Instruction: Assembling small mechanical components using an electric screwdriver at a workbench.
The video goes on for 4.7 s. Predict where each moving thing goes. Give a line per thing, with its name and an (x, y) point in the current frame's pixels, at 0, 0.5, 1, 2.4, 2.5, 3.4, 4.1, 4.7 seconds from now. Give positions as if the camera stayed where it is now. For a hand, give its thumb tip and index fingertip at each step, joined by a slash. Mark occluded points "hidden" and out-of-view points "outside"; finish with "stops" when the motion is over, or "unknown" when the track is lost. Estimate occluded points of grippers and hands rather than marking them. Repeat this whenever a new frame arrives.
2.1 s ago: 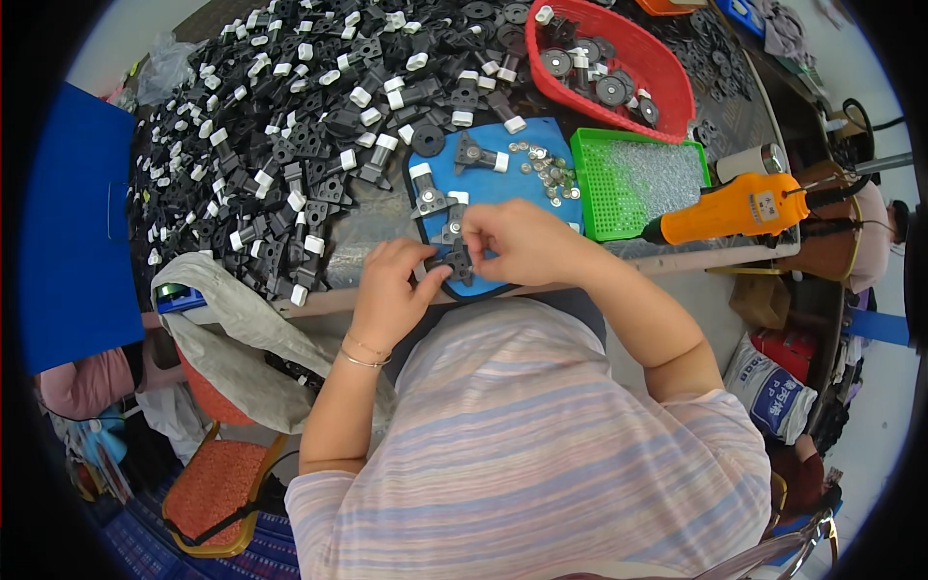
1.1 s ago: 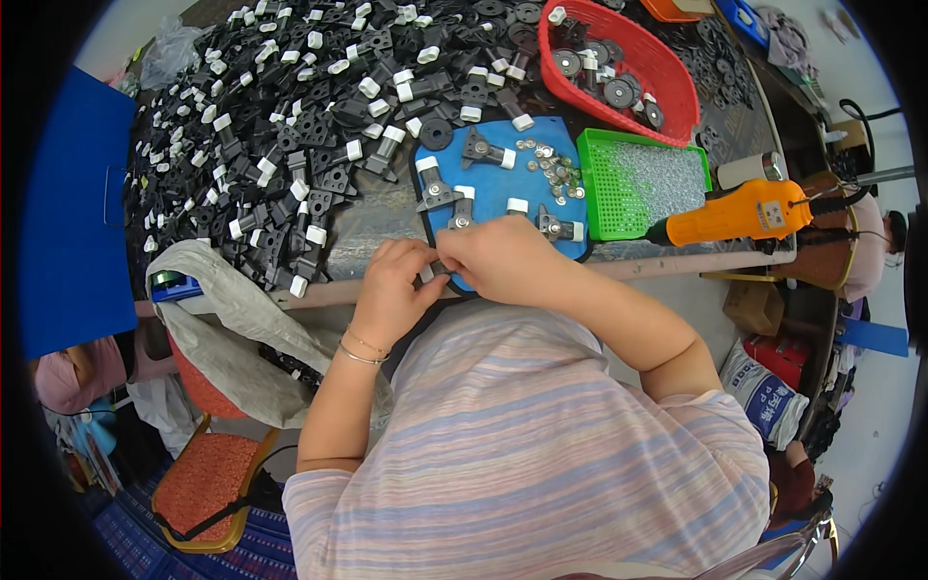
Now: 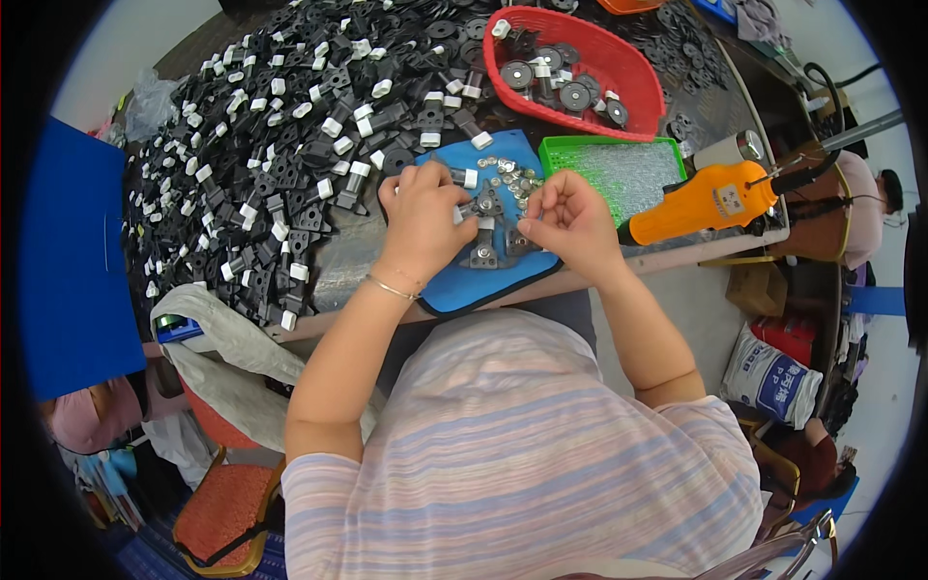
black bracket with white tip: hidden hidden hidden (421, 260) (422, 260) (414, 283) (413, 282) (429, 268)
black bracket with white tip: (403, 214) (403, 214) (403, 214) (403, 214) (403, 214) (385, 187) stops
black bracket with white tip: (425, 236) (425, 236) (425, 236) (425, 236) (425, 236) (425, 236) (428, 245) (406, 223)
left hand: (469, 223)/(463, 205) (467, 222)/(461, 202) (326, 297)/(306, 291) (419, 261)/(401, 237) (418, 263)/(400, 239) (411, 288)/(393, 269) (409, 294)/(387, 272) (426, 282)/(402, 266)
right hand: (519, 225)/(547, 203) (521, 222)/(545, 204) (509, 223)/(530, 205) (449, 265)/(462, 234) (450, 267)/(462, 235) (390, 194)/(394, 168) (445, 225)/(435, 233) (437, 213)/(417, 202)

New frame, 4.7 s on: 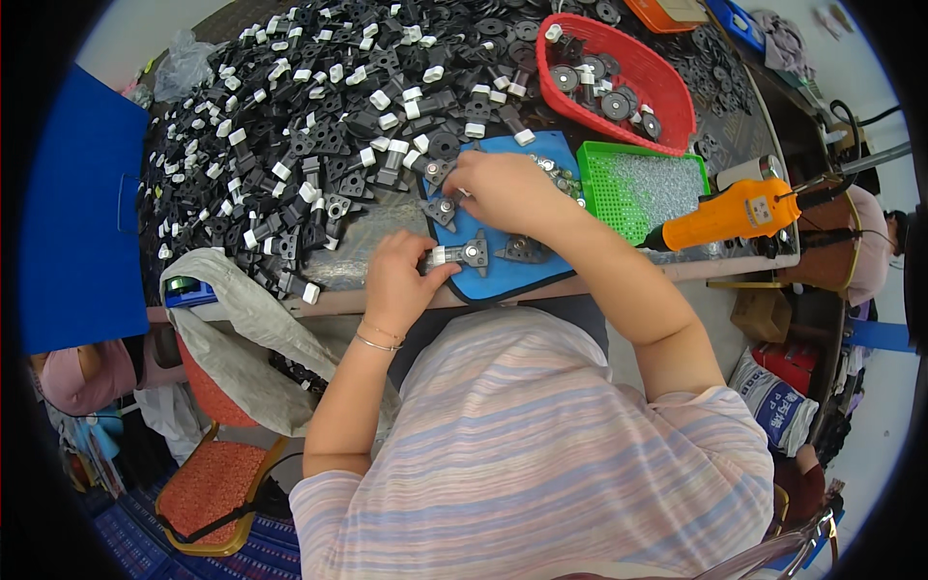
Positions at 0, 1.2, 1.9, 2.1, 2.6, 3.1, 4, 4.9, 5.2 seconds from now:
orange electric screwdriver: (729, 215) (729, 215) (729, 215) (729, 215) (726, 217) (723, 221) (723, 223) (746, 213) (712, 172)
black plastic disc: (442, 145) (442, 145) (444, 147) (432, 157) (470, 249) (466, 254) (468, 270) (467, 254) (464, 254)
left hand: (454, 270)/(432, 252) (420, 247)/(405, 235) (443, 154)/(431, 143) (439, 159)/(431, 153) (445, 275)/(452, 264) (467, 281)/(452, 237) (472, 297)/(456, 255) (471, 277)/(456, 239) (467, 277)/(455, 239)
right hand: (472, 202)/(454, 190) (561, 138)/(564, 126) (599, 258)/(600, 253) (659, 292)/(716, 298) (676, 223)/(691, 181) (678, 220)/(693, 187) (677, 220)/(695, 188) (705, 203)/(725, 176) (671, 153)/(690, 137)

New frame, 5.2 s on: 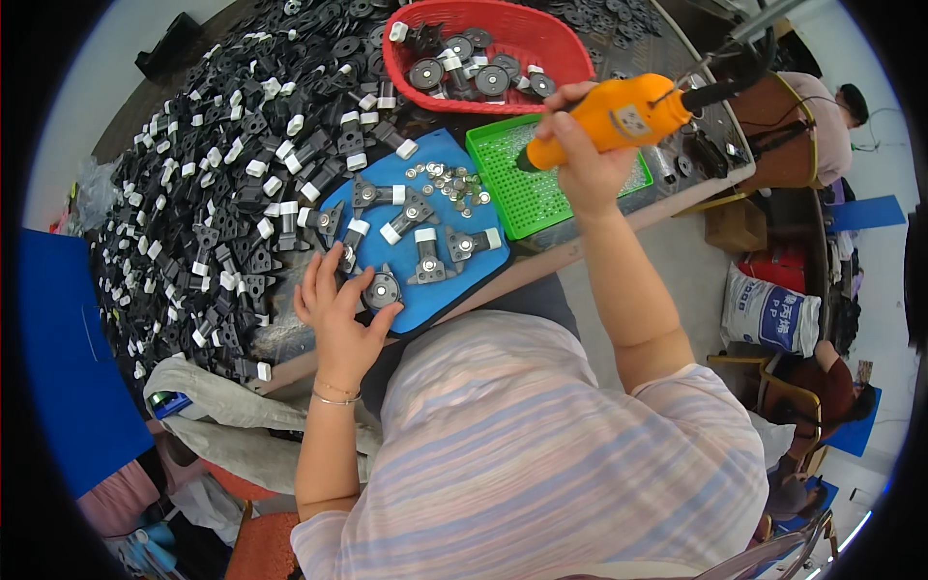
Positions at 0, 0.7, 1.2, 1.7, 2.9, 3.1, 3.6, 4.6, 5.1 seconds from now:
orange electric screwdriver: (609, 120) (566, 100) (595, 96) (434, 221) (658, 152) (689, 149) (732, 137) (720, 117) (705, 106)
left hand: (396, 309)/(371, 277) (400, 307)/(372, 275) (401, 306)/(373, 276) (403, 301)/(377, 274) (387, 266)/(356, 232) (404, 219)/(383, 180) (450, 3)/outside (446, 2)/outside (440, 19)/outside
right hand: (555, 116)/(572, 89) (513, 97)/(528, 79) (547, 88)/(556, 70) (368, 277)/(373, 234) (666, 151)/(654, 117) (671, 152)/(669, 123) (702, 141)/(703, 119) (680, 128)/(686, 108) (666, 120)/(671, 101)

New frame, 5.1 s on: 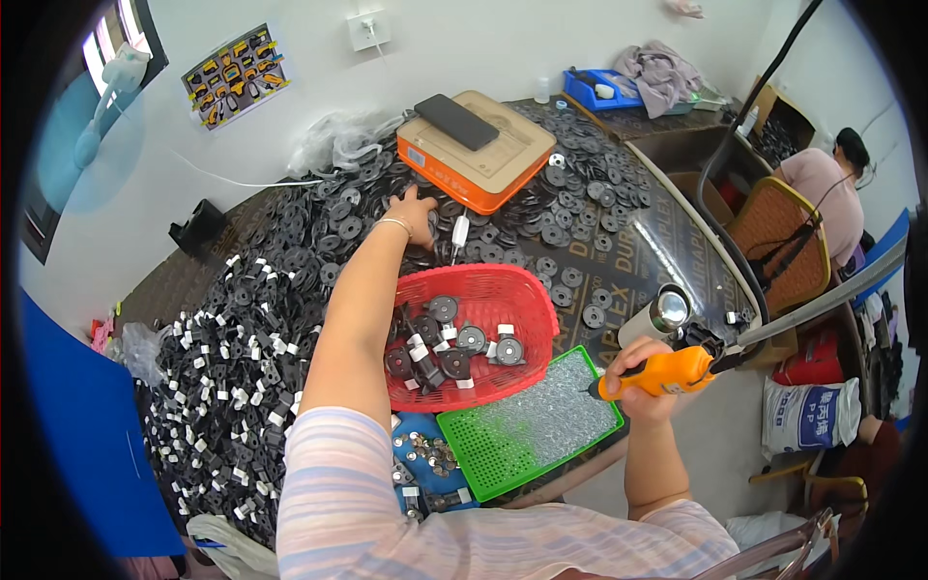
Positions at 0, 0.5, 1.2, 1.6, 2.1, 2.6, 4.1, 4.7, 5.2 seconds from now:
orange electric screwdriver: (658, 374) (661, 380) (616, 435) (547, 469) (545, 477) (554, 479) (552, 485) (550, 493) (563, 492)
handful of black plastic discs: (431, 220) (423, 217) (284, 439) (319, 492) (315, 499) (316, 500) (309, 506) stops
black plastic disc: hidden hidden hidden hidden hidden hidden (351, 512) (414, 516) (438, 498)
left hand: (427, 249)/(434, 205) (414, 225)/(427, 203) (289, 468)/(285, 441) (346, 514)/(318, 480) (344, 508)/(335, 488) (317, 497)/(310, 484) (361, 527)/(346, 503) (409, 527)/(416, 505) (453, 507)/(429, 489)
right hand: (616, 395)/(628, 365) (621, 396)/(634, 366) (592, 446)/(598, 408) (527, 477)/(531, 440) (530, 484)/(528, 448) (534, 486)/(536, 450) (532, 493)/(535, 460) (525, 504)/(528, 468) (528, 506)/(531, 471)

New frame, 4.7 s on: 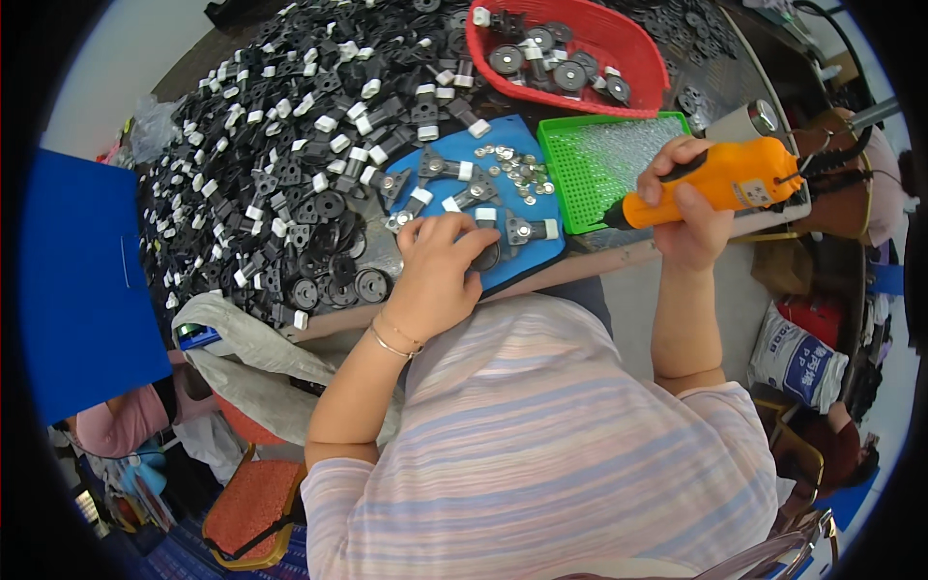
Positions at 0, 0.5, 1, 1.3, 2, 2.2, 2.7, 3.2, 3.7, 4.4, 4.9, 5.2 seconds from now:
orange electric screwdriver: (706, 183) (717, 188) (718, 186) (716, 185) (712, 184) (710, 184) (715, 174) (698, 174) (713, 170) (641, 196) (711, 186) (699, 193)
black plastic disc: (483, 254) (517, 235) (513, 232) (518, 232) (523, 231) stops
left hand: (470, 273)/(491, 236) (528, 252)/(507, 219) (514, 258)/(513, 217) (525, 256)/(511, 221) (532, 254)/(511, 221) (533, 254)/(514, 221) (524, 256)/(518, 214) (529, 258)/(521, 221) stops

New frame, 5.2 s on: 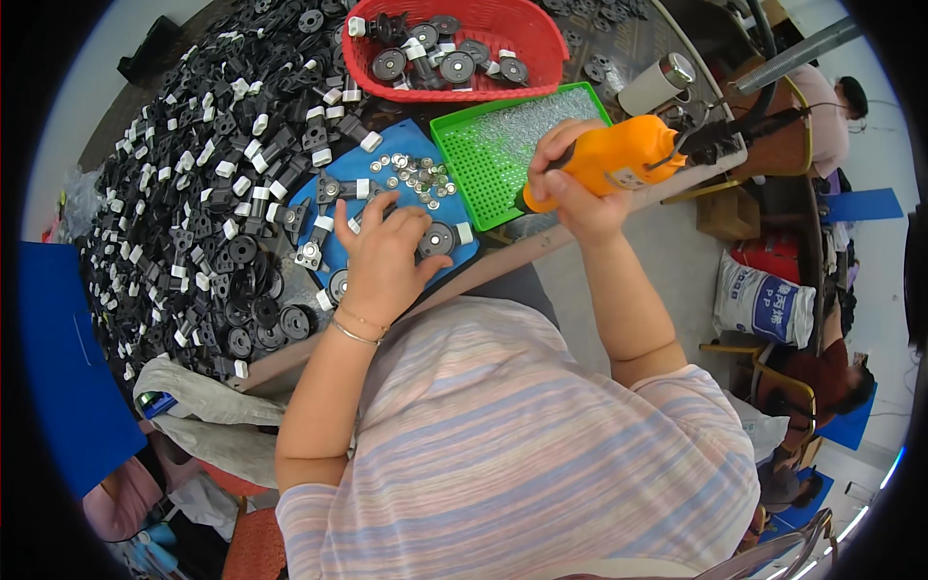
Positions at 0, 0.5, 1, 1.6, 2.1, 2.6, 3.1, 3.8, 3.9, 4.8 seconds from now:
orange electric screwdriver: (606, 162) (602, 160) (603, 150) (600, 157) (596, 160) (591, 151) (562, 108) (477, 91) (475, 91) (394, 105)
black plastic disc: hidden hidden hidden (299, 322) (339, 232) (381, 205) (379, 204) (385, 203) stops
left hand: (442, 263)/(430, 228) (446, 269)/(422, 210) (322, 231)/(307, 201) (312, 349)/(297, 307) (366, 247)/(335, 216) (405, 224)/(372, 189) stops
right hand: (544, 179)/(554, 151) (540, 177)/(548, 153) (551, 168)/(551, 131) (571, 167)/(571, 130) (561, 177)/(558, 140) (525, 173)/(539, 133) (483, 140)/(490, 97) (397, 138)/(403, 94) (395, 137)/(401, 93) (332, 165)/(333, 126)

